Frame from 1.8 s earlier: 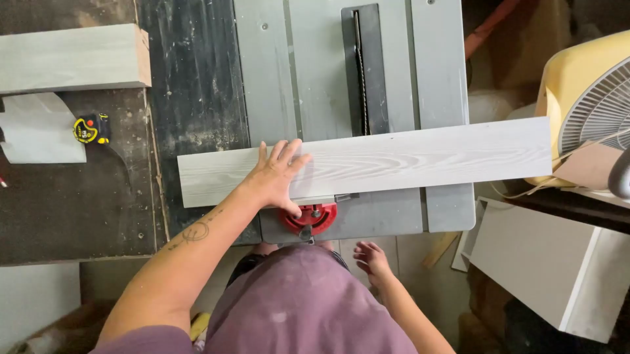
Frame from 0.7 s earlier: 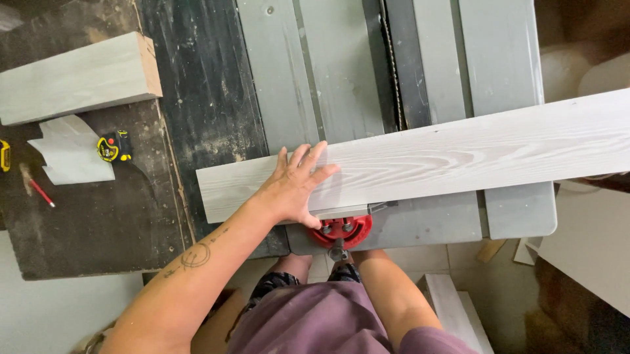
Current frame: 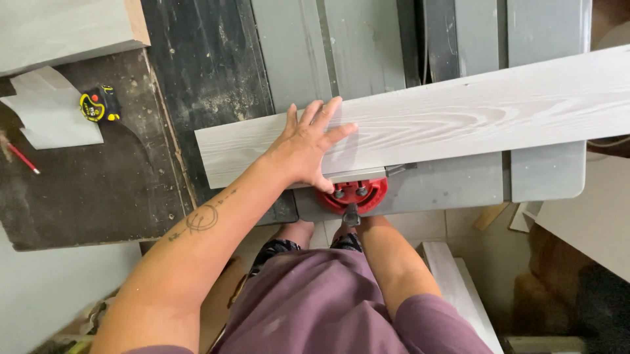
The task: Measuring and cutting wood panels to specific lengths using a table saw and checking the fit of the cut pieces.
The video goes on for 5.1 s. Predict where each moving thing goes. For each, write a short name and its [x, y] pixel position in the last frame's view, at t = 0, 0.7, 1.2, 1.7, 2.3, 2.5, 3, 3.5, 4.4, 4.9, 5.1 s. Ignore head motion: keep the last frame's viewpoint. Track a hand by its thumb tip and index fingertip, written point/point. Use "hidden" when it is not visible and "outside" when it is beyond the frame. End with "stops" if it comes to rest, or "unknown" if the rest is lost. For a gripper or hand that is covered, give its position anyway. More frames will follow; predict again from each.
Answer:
long white wood-grain plank: [413, 126] [402, 134] [395, 135] [401, 135] stops
red miter gauge: [352, 192] [363, 194] [362, 197] [372, 188] [367, 191] [360, 193] [357, 192] [359, 193] [358, 207] stops
left hand: [328, 193]/[352, 130] [331, 206]/[353, 146] [342, 200]/[337, 179] [351, 200]/[351, 200] [352, 204]/[344, 204] [351, 200]/[335, 204] [347, 200]/[344, 200] [346, 201]/[348, 201] [338, 204]/[327, 203] [353, 205]/[364, 162] [353, 201]/[363, 162]
right hand: [334, 197]/[335, 197] [352, 221]/[359, 220] [378, 218]/[385, 217] [367, 195]/[380, 200] [362, 197]/[382, 200] [360, 196]/[381, 203] [356, 195]/[374, 206] [357, 197]/[378, 205] [448, 200]/[458, 190] [507, 172]/[517, 75] [506, 170]/[514, 76]

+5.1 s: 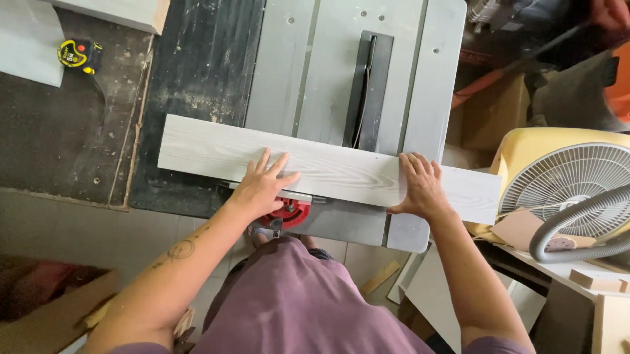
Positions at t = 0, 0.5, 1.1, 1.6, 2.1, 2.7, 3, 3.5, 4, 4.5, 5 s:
right hand: [385, 213]/[401, 155] [385, 212]/[400, 155] [385, 214]/[400, 156] [313, 251]/[320, 228] [281, 230]/[279, 225] [281, 230]/[274, 231] [280, 228]/[280, 242] [272, 234]/[266, 242] [277, 231]/[263, 237] [274, 229]/[259, 240] [280, 226]/[282, 241]

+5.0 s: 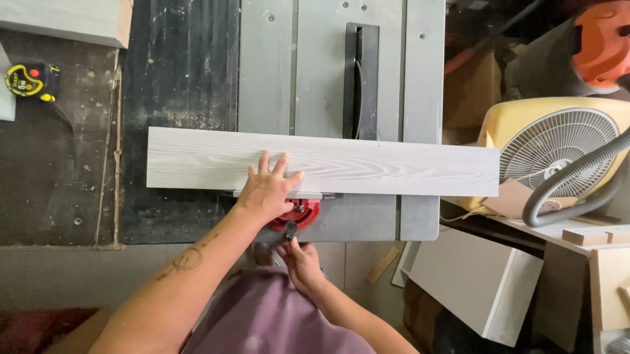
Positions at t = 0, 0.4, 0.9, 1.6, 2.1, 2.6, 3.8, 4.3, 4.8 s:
long white wood-grain plank: [324, 165] [322, 163] [321, 161] [316, 160] [314, 153] [312, 144] [310, 119] [310, 111] [253, 100]
red miter gauge: [294, 210] [295, 209] [294, 208] [297, 204] [297, 197] [299, 189] [301, 166] [300, 159] [296, 153]
left hand: [291, 208]/[301, 174] [292, 207]/[301, 172] [291, 204]/[301, 170] [289, 196]/[299, 172] [289, 191]/[299, 166] [290, 182]/[301, 157] [292, 157]/[303, 133] [290, 148]/[305, 125] [292, 145]/[304, 121]
right hand: [292, 235]/[296, 250] [285, 233]/[296, 258] [285, 251]/[291, 265] [282, 225]/[311, 201] [283, 220]/[313, 196] [287, 214]/[313, 191] [288, 190]/[315, 166] [287, 183]/[314, 158] [325, 180]/[329, 173]

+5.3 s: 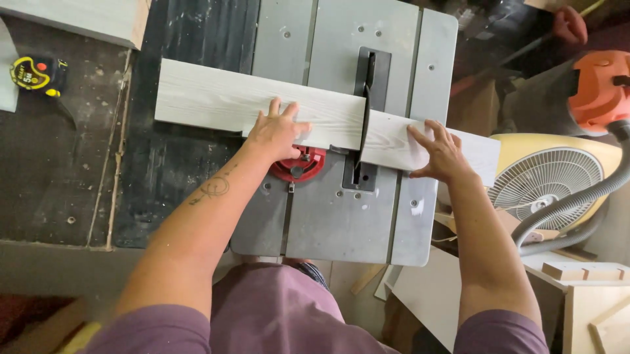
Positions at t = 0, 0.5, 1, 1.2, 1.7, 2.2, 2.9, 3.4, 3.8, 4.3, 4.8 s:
long white wood-grain plank: [261, 106] [255, 105] [259, 107] [274, 111] [258, 90] [63, 98] [117, 4] [147, 15] [157, 16] [146, 21] [144, 18]
short white wood-grain board: [429, 148] [433, 152] [446, 228] [427, 266] [305, 291] [200, 294] [39, 180] stops
left hand: [296, 150]/[309, 131] [297, 151]/[307, 132] [247, 139]/[253, 79] [209, 142]/[237, 66] [158, 140]/[154, 68] outside outside outside outside outside outside
right hand: [408, 177]/[410, 129] [413, 178]/[411, 127] [432, 255]/[459, 202] [404, 290]/[450, 241] [275, 349]/[322, 275] [191, 345]/[213, 263] [23, 218]/outside [91, 29]/[135, 14] [120, 41]/[150, 25] [131, 47]/[142, 34] [129, 47]/[131, 29]

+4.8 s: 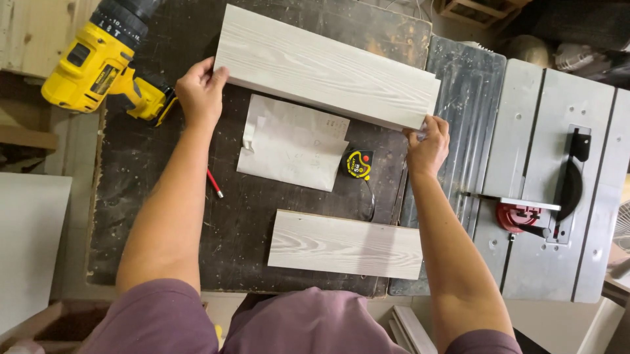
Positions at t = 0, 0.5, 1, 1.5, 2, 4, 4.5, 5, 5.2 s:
left hand: [225, 69]/[215, 57] [221, 67]/[215, 66] [231, 76]/[217, 60] [240, 123]/[227, 121] [332, 276]/[336, 257] unknown
right hand: [413, 134]/[420, 120] [415, 133]/[420, 120] [414, 126]/[418, 123] [386, 206]/[403, 185] [362, 289]/[374, 260] outside outside outside outside

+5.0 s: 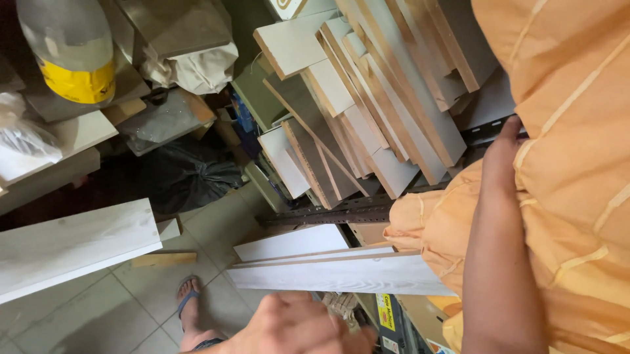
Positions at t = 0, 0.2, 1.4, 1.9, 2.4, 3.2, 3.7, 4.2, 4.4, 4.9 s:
board with bare brown edges: hidden hidden [311, 225] outside outside outside outside outside outside outside
orange curtain: [566, 187] [556, 192] [428, 201] hidden hidden hidden hidden hidden hidden hidden
left hand: [364, 337]/[361, 332] [343, 303]/[343, 300] [353, 327]/[340, 264] outside outside outside outside outside outside outside
right hand: [522, 114]/[551, 118] [482, 115]/[491, 109] [368, 260]/[362, 256] unknown

